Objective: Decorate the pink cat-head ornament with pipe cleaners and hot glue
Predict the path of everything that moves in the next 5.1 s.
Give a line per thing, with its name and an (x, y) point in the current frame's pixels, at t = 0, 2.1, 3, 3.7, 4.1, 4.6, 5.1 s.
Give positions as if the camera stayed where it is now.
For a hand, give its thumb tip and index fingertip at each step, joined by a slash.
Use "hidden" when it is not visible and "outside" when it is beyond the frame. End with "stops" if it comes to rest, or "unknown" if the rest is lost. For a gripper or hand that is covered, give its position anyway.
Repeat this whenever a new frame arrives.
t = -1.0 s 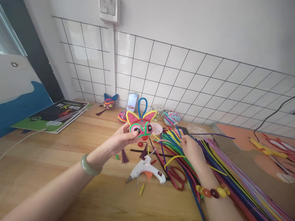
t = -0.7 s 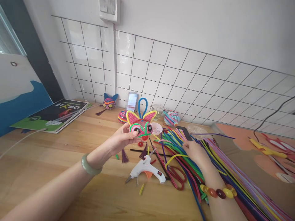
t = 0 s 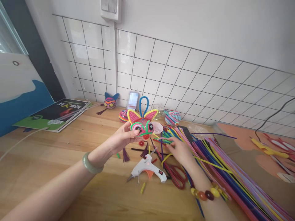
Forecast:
bundle of multicolored pipe cleaners: (212, 165) (217, 169) (218, 168) (219, 169) (217, 167) (221, 170) (219, 165)
right hand: (169, 145)/(168, 140) (223, 154)/(220, 157) (196, 176)/(195, 181) (196, 172)/(191, 170) (194, 170)/(194, 175) (189, 165)/(186, 153) (189, 154)/(185, 144)

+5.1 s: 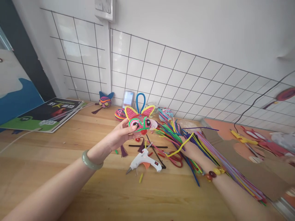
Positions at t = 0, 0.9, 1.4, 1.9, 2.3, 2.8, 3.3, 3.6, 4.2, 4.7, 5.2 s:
bent yellow pipe cleaner: (182, 146) (186, 138) (190, 136) (189, 154) stops
right hand: (181, 147)/(177, 138) (186, 151)/(181, 149) (183, 147)/(183, 149) (180, 146)/(183, 149) (185, 146)/(187, 151) (182, 146)/(186, 153) (187, 146)/(184, 146) (188, 147)/(184, 146) (179, 145)/(177, 147) (182, 145)/(181, 148) (183, 142)/(182, 145)

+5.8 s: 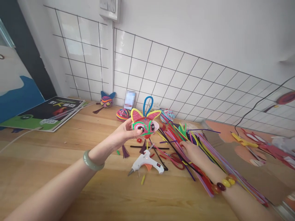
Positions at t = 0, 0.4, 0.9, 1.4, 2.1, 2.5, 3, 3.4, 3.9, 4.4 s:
pink cat-head ornament: (144, 126) (145, 126) (145, 128) (145, 128) (145, 127) (144, 127) (143, 128) (145, 131) (146, 133) (144, 134)
light purple pipe cleaner: hidden hidden (201, 131) (200, 134) (216, 127) (166, 125) (153, 125) (152, 130) (152, 131) (150, 132)
bundle of multicolored pipe cleaners: (204, 157) (206, 155) (192, 147) stops
left hand: (143, 131)/(145, 121) (143, 131)/(145, 121) (144, 133)/(146, 122) (144, 133)/(146, 124) (144, 132)/(146, 122) (143, 131)/(144, 122) (143, 132)/(143, 122) (146, 138)/(146, 121) (145, 132)/(146, 123) (142, 130)/(144, 124)
right hand: (183, 146)/(180, 147) (177, 146)/(180, 148) (197, 135)/(196, 137) (198, 130)/(200, 132) (216, 115)/(219, 112) (168, 130)/(161, 128) (161, 133)/(152, 126) (160, 134)/(153, 130) (158, 135)/(153, 133) (156, 136)/(152, 133)

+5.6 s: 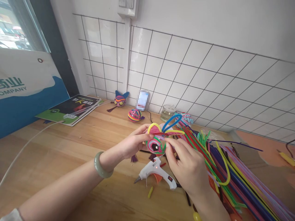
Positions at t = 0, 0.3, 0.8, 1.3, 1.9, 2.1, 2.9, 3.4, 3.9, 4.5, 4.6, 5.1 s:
pink cat-head ornament: (157, 141) (158, 141) (158, 144) (157, 144) (155, 142) (154, 140) (156, 137) (156, 138) (157, 145) (157, 150) (157, 150) (157, 155)
light purple pipe cleaner: (163, 139) (164, 139) (165, 140) (163, 141) (168, 147) (166, 147) (160, 141) (160, 145) (161, 154) (161, 157) (161, 157) hidden
left hand: (155, 136)/(158, 129) (158, 143)/(159, 129) (159, 145)/(159, 131) (156, 141)/(157, 131) (154, 139)/(154, 128) (152, 136)/(154, 127) (151, 133)/(153, 128) (150, 133)/(154, 130) (152, 139)/(157, 136) (155, 144)/(160, 142) (155, 144)/(160, 143) (157, 148)/(159, 145)
right hand: (170, 144)/(164, 141) (171, 145)/(165, 142) (173, 146)/(166, 143) (171, 146)/(165, 143) (167, 147)/(163, 144) (166, 147)/(161, 143) (167, 150)/(160, 145) (171, 154)/(160, 150) (171, 158)/(162, 162) (171, 161)/(165, 169) (171, 161)/(165, 168) (173, 168)/(166, 176)

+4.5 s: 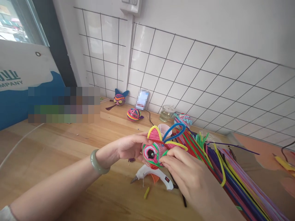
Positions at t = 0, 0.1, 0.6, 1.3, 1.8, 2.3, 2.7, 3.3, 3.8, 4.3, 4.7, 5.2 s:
pink cat-head ornament: (155, 150) (155, 151) (155, 155) (155, 157) (154, 155) (154, 154) (154, 155) (155, 158) (155, 147) (154, 140) (154, 146) (145, 122)
light purple pipe cleaner: (159, 158) (159, 158) hidden hidden hidden hidden hidden (174, 174) (193, 169) (196, 156) (203, 160) (161, 111)
left hand: (153, 144)/(158, 143) (153, 145)/(158, 144) (155, 149)/(158, 145) (155, 149)/(158, 145) (154, 148)/(159, 144) (153, 148)/(159, 144) (154, 148)/(157, 145) (156, 151)/(157, 146) (153, 140)/(156, 133) (152, 135)/(153, 126) (153, 140)/(154, 134) (141, 119)/(146, 118)
right hand: (169, 162)/(163, 170) (169, 163)/(163, 169) (171, 169)/(163, 177) (169, 170)/(161, 177) (168, 168)/(161, 177) (167, 168)/(160, 175) (167, 168)/(160, 175) (165, 169)/(161, 178) (167, 161)/(160, 161) (171, 153)/(162, 151) (168, 158)/(159, 161) (172, 155)/(164, 152)

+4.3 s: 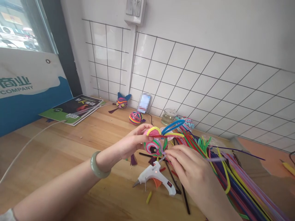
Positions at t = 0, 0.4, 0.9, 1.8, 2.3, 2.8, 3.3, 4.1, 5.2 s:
pink cat-head ornament: (156, 143) (156, 149) (147, 126) (142, 119) (161, 144) (161, 143) (161, 145) (161, 144) (156, 140)
light purple pipe cleaner: (198, 160) (205, 164) (163, 115) (159, 106) (192, 136) (200, 134) (210, 129) (219, 135) (223, 148)
left hand: (154, 138)/(155, 130) (155, 144)/(156, 137) (143, 123)/(148, 122) (138, 116)/(139, 112) (157, 137)/(157, 128) (161, 141)/(159, 131) (162, 144)/(161, 132) (158, 140)/(159, 130) (153, 136)/(154, 125)
right hand: (173, 157)/(164, 154) (170, 161)/(161, 164) (174, 159)/(166, 155) (160, 162)/(160, 161) (175, 147)/(173, 155) (174, 148)/(174, 154) (175, 148)/(174, 153) (173, 152)/(171, 153) (179, 148)/(177, 147)

